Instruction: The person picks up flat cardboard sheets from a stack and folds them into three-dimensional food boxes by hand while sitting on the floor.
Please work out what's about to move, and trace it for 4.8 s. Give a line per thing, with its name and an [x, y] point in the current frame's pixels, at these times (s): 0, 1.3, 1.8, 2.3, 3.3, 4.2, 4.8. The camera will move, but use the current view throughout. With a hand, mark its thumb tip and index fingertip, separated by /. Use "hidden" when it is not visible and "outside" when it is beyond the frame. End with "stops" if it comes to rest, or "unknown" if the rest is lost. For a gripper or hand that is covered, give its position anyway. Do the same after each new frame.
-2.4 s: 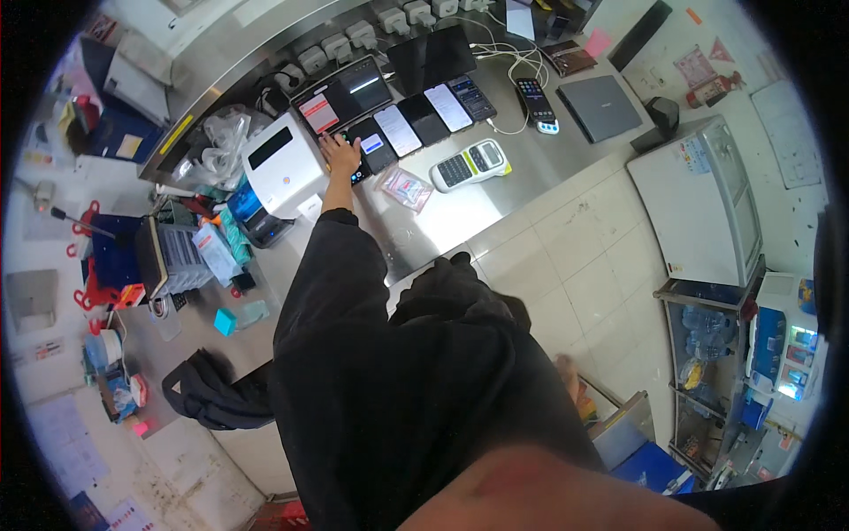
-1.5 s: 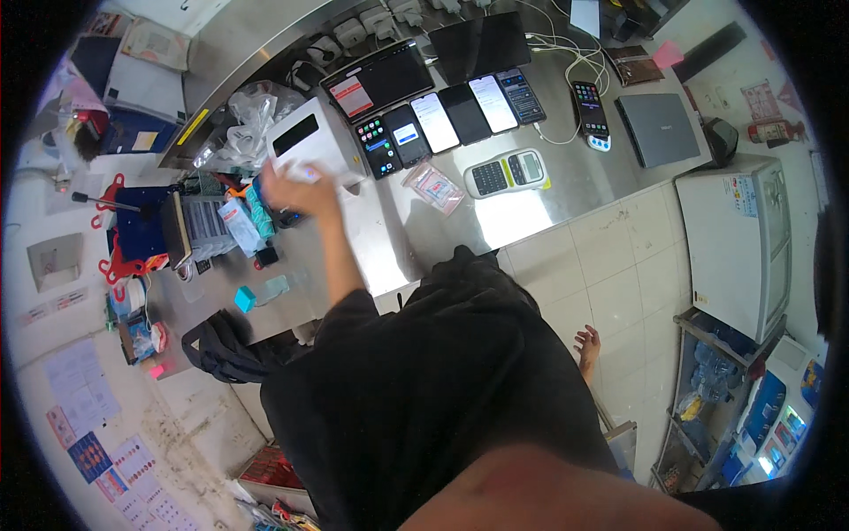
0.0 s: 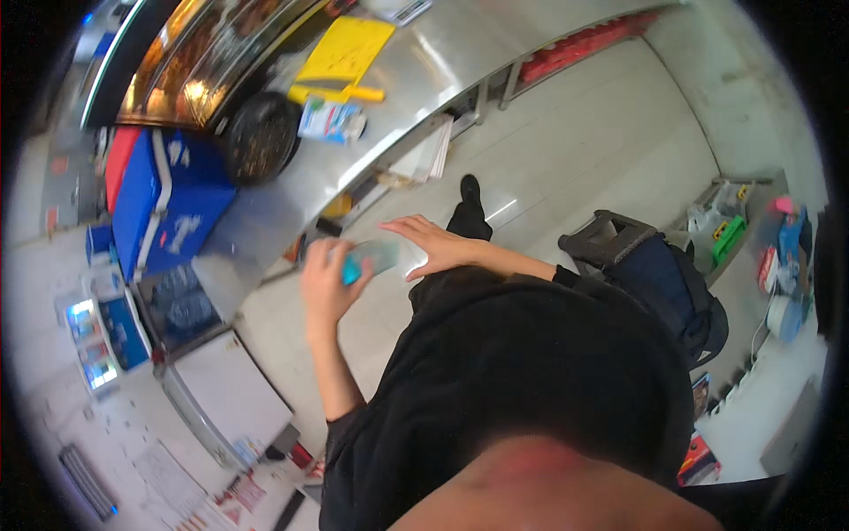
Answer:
clear bottle with teal cap: [375, 259] [494, 133] [456, 108] [460, 98] [473, 96] [531, 100] [495, 102]
left hand: [366, 262]/[350, 248] [514, 211]/[517, 210] [434, 142]/[425, 136] [414, 151]/[410, 149] [432, 148]/[429, 146] [433, 153]/[430, 145] [430, 156]/[427, 149]
right hand: [408, 273]/[385, 233] [501, 141]/[483, 125] [455, 124]/[454, 104] [456, 132]/[464, 114] [473, 106]/[482, 96] [545, 106]/[536, 93] [455, 107]/[448, 107]

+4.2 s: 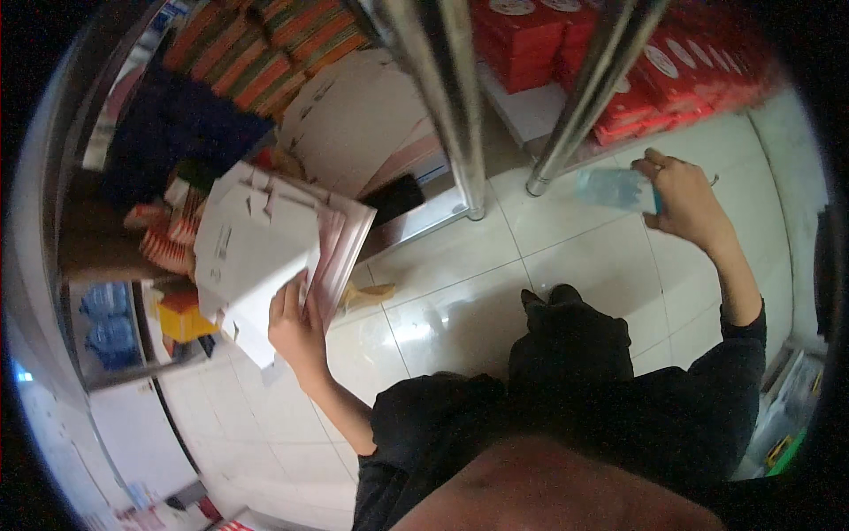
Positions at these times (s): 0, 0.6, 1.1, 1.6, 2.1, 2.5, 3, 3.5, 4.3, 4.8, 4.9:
clear bottle with teal cap: [618, 190] [516, 176] [416, 172] stops
red and white cardboard food box: [256, 259] [240, 282] [198, 293] [263, 314] outside outside [597, 303] [621, 294] [643, 254] [554, 254] [546, 253]
left hand: [309, 295]/[301, 275] [291, 306]/[285, 288] [262, 342]/[237, 324] [190, 336]/[206, 292] outside [532, 452]/[415, 481] [614, 354]/[609, 359] [609, 309]/[604, 302] [630, 278]/[591, 240] [563, 307]/[563, 256] [566, 311]/[565, 281]
right hand: [652, 219]/[639, 173] [399, 170]/[383, 167] [360, 203]/[338, 180] [299, 294]/[251, 311] [566, 489]/outside [602, 530]/[618, 516] [679, 327]/[680, 274] [627, 266]/[618, 253] [671, 303]/[673, 253] [591, 319]/[600, 261] [589, 309]/[588, 282]

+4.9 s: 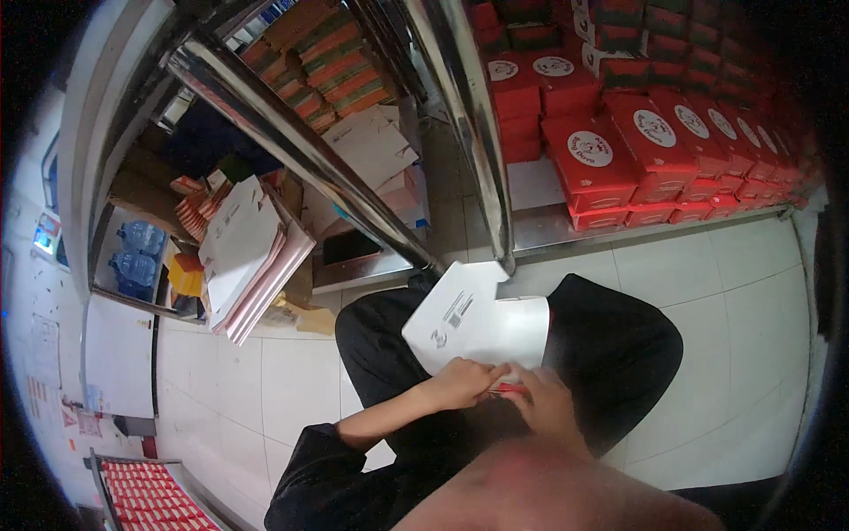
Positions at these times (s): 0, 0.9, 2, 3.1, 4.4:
red and white cardboard food box: [484, 329] [478, 338] [553, 358] [630, 401] [624, 356]
left hand: [492, 396]/[502, 365] [499, 390]/[506, 380] [546, 393]/[562, 346] [528, 398]/[540, 401] [585, 359]/[604, 340]
right hand: [508, 401]/[513, 372] [525, 394]/[504, 363] [562, 421]/[574, 410] [673, 382]/[695, 362] [659, 403]/[670, 377]

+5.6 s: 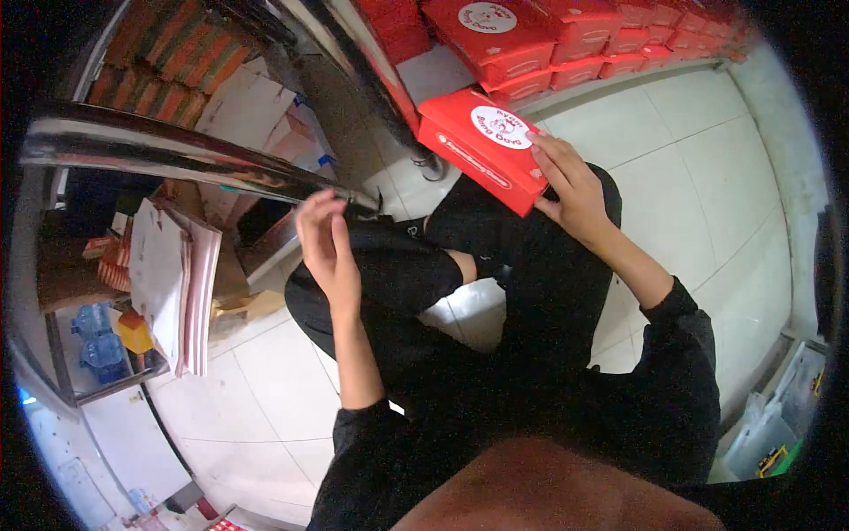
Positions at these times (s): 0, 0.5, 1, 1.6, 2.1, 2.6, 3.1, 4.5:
red and white cardboard food box: [486, 146] [452, 103] [434, 80] stops
red and white cardboard food box: [158, 276] [158, 276] [158, 288] [133, 303] [416, 318] [472, 268] [474, 257] [489, 271]
small bunch of flat cardboard sheets: hidden hidden hidden [141, 301] [422, 308] [442, 238] [439, 243] [440, 269]
left hand: [338, 216]/[340, 203] [472, 197]/[435, 166] [228, 279]/[201, 267] [158, 335]/[138, 323] [497, 373]/[501, 361] unknown
right hand: [532, 194]/[531, 152] [479, 142]/[459, 118] [495, 133]/[454, 92] [473, 238]/[455, 227] [486, 306]/[466, 296] [564, 264]/[503, 254] [542, 260]/[529, 223] [508, 316]/[505, 275]

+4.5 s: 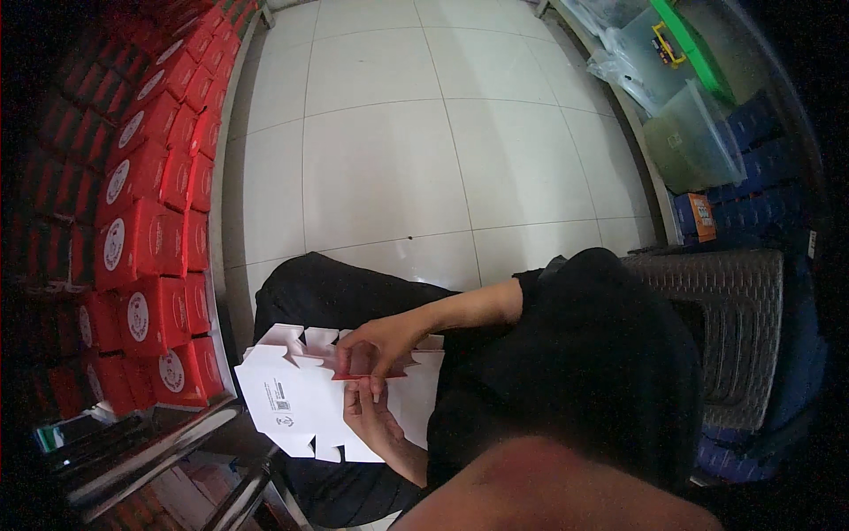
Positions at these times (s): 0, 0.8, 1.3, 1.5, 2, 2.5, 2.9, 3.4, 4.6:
red and white cardboard food box: [332, 396] [307, 377] [287, 375] [309, 405] [312, 432] [334, 419] [314, 441] [308, 445] [290, 457]
left hand: [359, 383]/[358, 370] [340, 385]/[328, 380] [372, 369]/[357, 365] [352, 430]/[344, 431] [368, 467]/[333, 473] [392, 456]/[315, 460] [379, 411]/[337, 410] [359, 435]/[347, 432] [327, 459]/[315, 457]
right hand: [377, 393]/[346, 375] [403, 372]/[362, 371] [353, 346]/[320, 292] [294, 353]/[266, 324] [398, 412]/[344, 414] [359, 377]/[295, 361] [365, 434]/[315, 429] [356, 380]/[338, 394] [362, 427]/[345, 438]

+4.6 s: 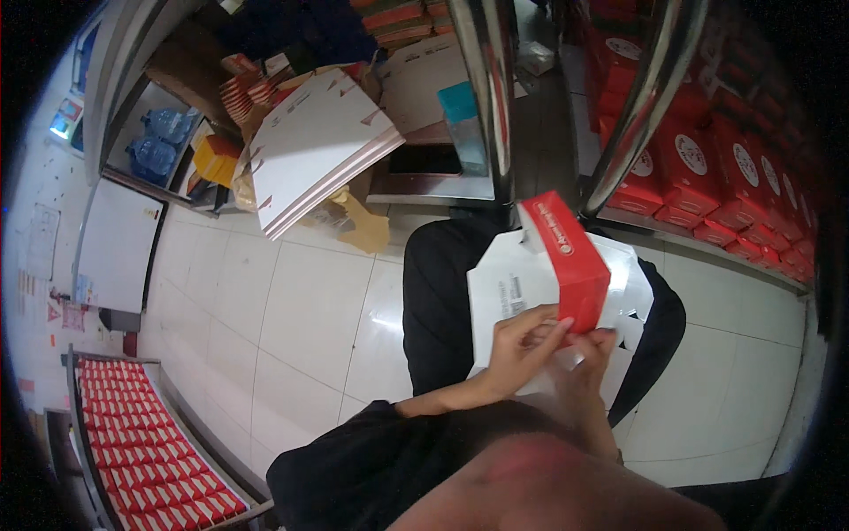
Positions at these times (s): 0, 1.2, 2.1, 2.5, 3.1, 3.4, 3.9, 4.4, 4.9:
red and white cardboard food box: [554, 272] [570, 346] [585, 309] [580, 316] [612, 295] [688, 284] [645, 160] [651, 158] hidden
red and white cardboard food box: [621, 299] [621, 299] [621, 299] [621, 299] [621, 299] [621, 299] [561, 327] [567, 329] [589, 308]
left hand: [559, 324]/[559, 308] [512, 298]/[515, 261] [517, 312]/[535, 289] [529, 327]/[553, 288] [553, 326]/[598, 275] [610, 291]/[623, 232] [604, 401]/[621, 380] [590, 378]/[598, 343] [608, 359]/[613, 339]
right hand: [549, 351]/[566, 346] [619, 335]/[637, 306] [615, 336]/[613, 312] [580, 347]/[601, 305] [609, 373]/[608, 324] [668, 325]/[702, 306] [620, 203]/[634, 164] [652, 266]/[665, 218] [612, 401]/[634, 373]

